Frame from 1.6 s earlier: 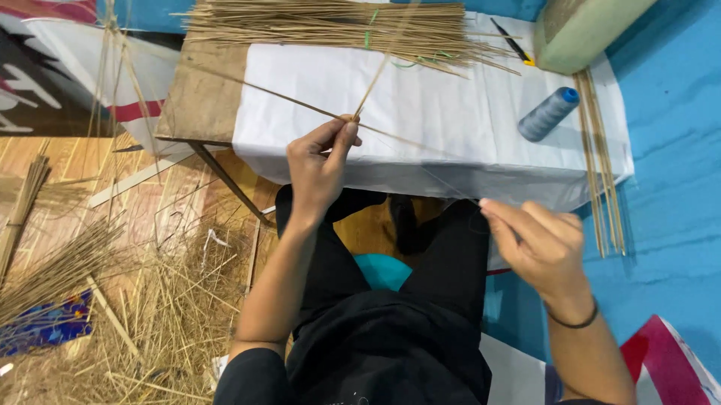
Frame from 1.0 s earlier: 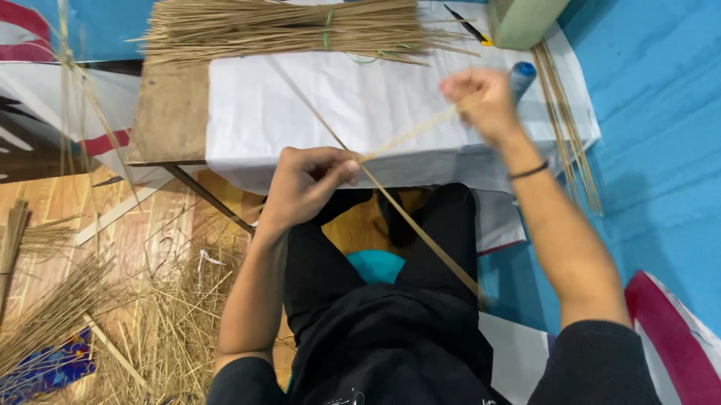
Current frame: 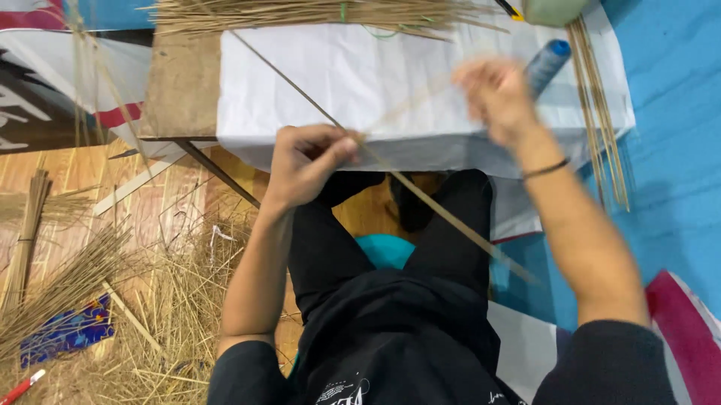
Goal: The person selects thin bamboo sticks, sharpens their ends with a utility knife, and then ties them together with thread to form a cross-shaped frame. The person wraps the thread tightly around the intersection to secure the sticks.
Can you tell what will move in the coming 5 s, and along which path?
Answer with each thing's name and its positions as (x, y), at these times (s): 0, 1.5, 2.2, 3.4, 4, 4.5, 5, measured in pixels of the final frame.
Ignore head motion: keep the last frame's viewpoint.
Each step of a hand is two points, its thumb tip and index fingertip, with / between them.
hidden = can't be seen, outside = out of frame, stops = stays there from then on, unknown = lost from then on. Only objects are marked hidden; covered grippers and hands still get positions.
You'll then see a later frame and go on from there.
crossed thin bamboo sticks: (356, 138) (339, 133) (310, 100) (319, 103) (317, 107) (332, 115) (369, 132)
thin grey-blue thread strand: hidden (391, 153) (357, 141) (368, 150) (359, 159) (386, 151) (428, 131)
left hand: (357, 142)/(359, 151) (339, 138)/(345, 138) (308, 102)/(317, 96) (317, 114)/(318, 102) (318, 120)/(313, 96) (333, 126)/(325, 115) (363, 144)/(360, 134)
right hand: (460, 78)/(456, 84) (445, 165)/(430, 167) (388, 168)/(384, 165) (397, 172)/(392, 169) (386, 183)/(379, 183) (422, 177)/(419, 176) (494, 118)/(485, 118)

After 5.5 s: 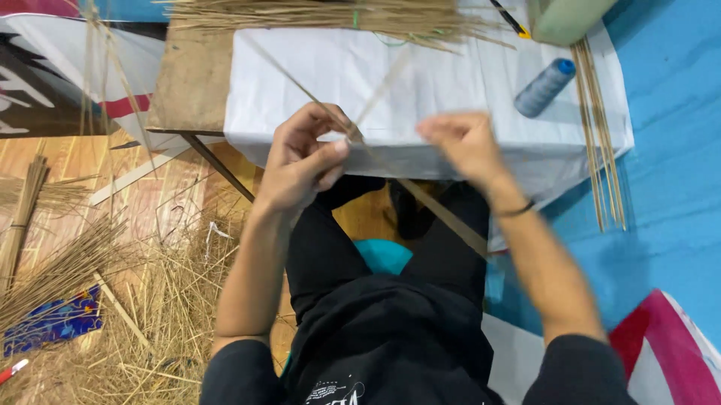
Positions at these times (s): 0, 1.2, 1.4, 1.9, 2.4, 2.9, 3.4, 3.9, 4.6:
crossed thin bamboo sticks: (354, 133) (379, 162) (328, 119) (283, 108) (258, 97) (338, 109) (367, 147) (315, 95) (377, 176)
thin grey-blue thread strand: hidden (416, 123) (375, 124) (421, 114) (398, 147) (356, 139) (427, 126) hidden hidden
left hand: (348, 144)/(345, 134) (368, 171)/(367, 159) (329, 131)/(321, 119) (286, 119)/(274, 111) (262, 109)/(253, 98) (338, 119)/(330, 103) (360, 155)/(361, 148) (319, 106)/(310, 99) (371, 177)/(372, 168)
right hand: (423, 129)/(421, 125) (430, 82)/(429, 84) (418, 125)/(414, 128) (537, 120)/(535, 120) (504, 184)/(505, 176) (373, 156)/(365, 158) (482, 116)/(482, 107) (408, 157)/(401, 162) (473, 48)/(466, 61)

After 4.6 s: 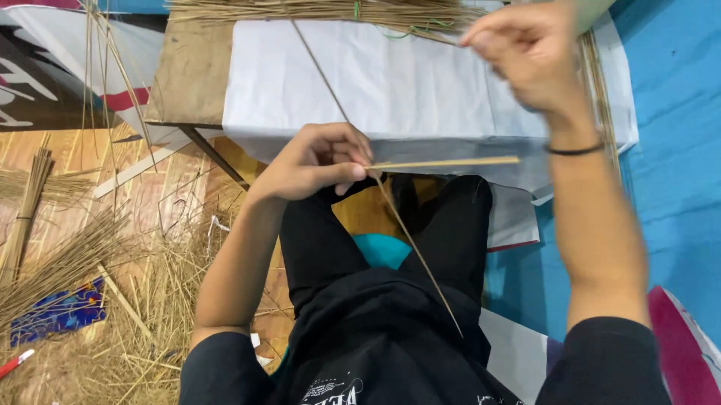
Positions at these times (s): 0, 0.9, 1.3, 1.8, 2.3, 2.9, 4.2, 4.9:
crossed thin bamboo sticks: (372, 169) (379, 168) (315, 99) (316, 97) (305, 95) (302, 91) (322, 117) (273, 103)
thin grey-blue thread strand: hidden hidden (370, 125) (367, 134) (349, 147) (379, 105) (417, 112) (427, 79)
left hand: (365, 170)/(367, 161) (374, 168)/(376, 160) (313, 107)/(306, 94) (316, 107)/(289, 108) (307, 103)/(285, 107) (300, 101)/(281, 78) (323, 124)/(312, 110) (278, 110)/(276, 112)
right hand: (470, 39)/(463, 52) (457, 58)/(459, 67) (422, 145)/(416, 145) (416, 159)/(408, 158) (396, 178)/(384, 179) (460, 118)/(450, 115) (519, 102)/(503, 110) (588, 50)/(575, 55)

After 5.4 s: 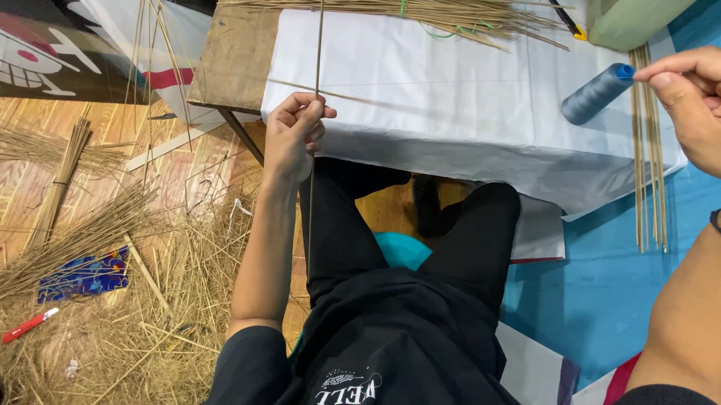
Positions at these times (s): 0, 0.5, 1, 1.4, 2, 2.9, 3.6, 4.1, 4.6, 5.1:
crossed thin bamboo sticks: (317, 93) (319, 93) (322, 99) (315, 96) (391, 128) (368, 147) (372, 142) (384, 139) (394, 141) (397, 142)
thin grey-blue thread strand: (473, 85) (471, 87) (471, 96) (458, 98) (438, 115) (392, 157) (398, 145) (396, 138) (401, 134) (400, 142)
left hand: (321, 101)/(319, 107) (318, 99)/(319, 97) (325, 105)/(325, 109) (318, 105)/(315, 77) (388, 139)/(391, 111) (361, 155)/(359, 122) (366, 155)/(368, 128) (377, 151)/(382, 127) (386, 153)/(397, 133) (389, 150)/(400, 131)
right hand: (654, 70)/(639, 74) (636, 77)/(621, 82) (638, 84)/(621, 90) (617, 92)/(601, 98) (462, 177)/(459, 125) (419, 169)/(404, 175) (433, 161)/(419, 164) (413, 138)/(407, 133) (408, 122)/(410, 109) (408, 125)/(404, 117)

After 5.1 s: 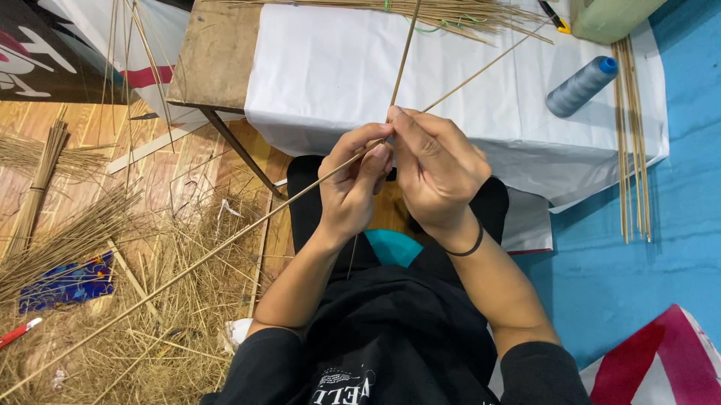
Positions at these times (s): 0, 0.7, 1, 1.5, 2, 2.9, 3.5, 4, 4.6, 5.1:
crossed thin bamboo sticks: (386, 137) (386, 134) (380, 133) (384, 137) (388, 143) (372, 134) (371, 131) (380, 134) (389, 135) (386, 126)
thin grey-blue thread strand: (390, 137) (389, 130) (384, 128) (387, 130) (391, 140) (402, 148) (395, 149) (388, 134) (394, 133) (397, 107)
left hand: (378, 146)/(390, 126) (378, 143)/(387, 120) (374, 143)/(378, 114) (377, 148)/(380, 116) (379, 153)/(383, 131) (365, 142)/(369, 127) (366, 142)/(371, 116) (372, 143)/(381, 120) (381, 145)/(392, 127) (381, 132)/(388, 109)
right hand: (398, 119)/(393, 111) (393, 123)/(392, 130) (392, 124)/(400, 139) (397, 134)/(391, 129) (405, 134)/(393, 141) (423, 156)/(417, 155) (423, 169)/(399, 169) (394, 139)/(393, 132) (407, 116)/(396, 101) (410, 114)/(382, 97)

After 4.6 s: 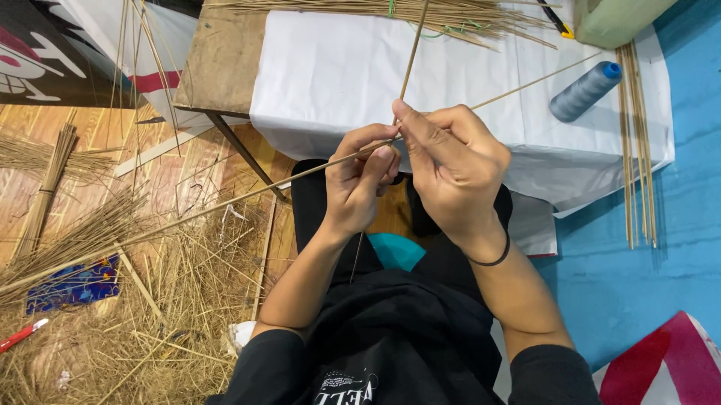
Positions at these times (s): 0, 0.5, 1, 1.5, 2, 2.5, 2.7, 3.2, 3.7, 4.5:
crossed thin bamboo sticks: (393, 138) (390, 130) (384, 81) (375, 82) (359, 68) (363, 105) (367, 113) (357, 113) (329, 104) (328, 108)
thin grey-blue thread strand: (398, 137) (400, 111) (403, 86) (403, 97) (390, 81) (393, 116) (396, 127) (391, 131) hidden hidden
left hand: (384, 148)/(395, 131) (385, 136)/(392, 114) (380, 92)/(386, 69) (373, 96)/(375, 67) (356, 76)/(357, 50) (365, 110)/(366, 97) (369, 113)/(369, 112) (359, 108)/(360, 113) (328, 100)/(324, 102) (328, 107)/(327, 113)
right hand: (411, 120)/(400, 105) (414, 118)/(386, 102) (418, 112)/(415, 92) (431, 121)/(423, 112) (414, 107)/(410, 97) (414, 127)/(411, 123) (411, 142)/(408, 137) (408, 150)/(402, 141) (457, 149)/(457, 139) outside

